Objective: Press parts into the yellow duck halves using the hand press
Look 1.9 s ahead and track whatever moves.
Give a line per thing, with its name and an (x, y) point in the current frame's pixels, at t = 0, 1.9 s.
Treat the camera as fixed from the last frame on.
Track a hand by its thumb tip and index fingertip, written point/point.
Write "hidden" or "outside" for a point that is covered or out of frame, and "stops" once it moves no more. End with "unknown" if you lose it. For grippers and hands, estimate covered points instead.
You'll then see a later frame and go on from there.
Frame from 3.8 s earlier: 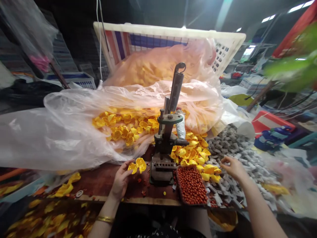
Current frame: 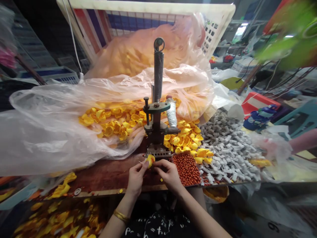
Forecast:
right hand: (154, 168)/(152, 167) (216, 157)/(217, 153)

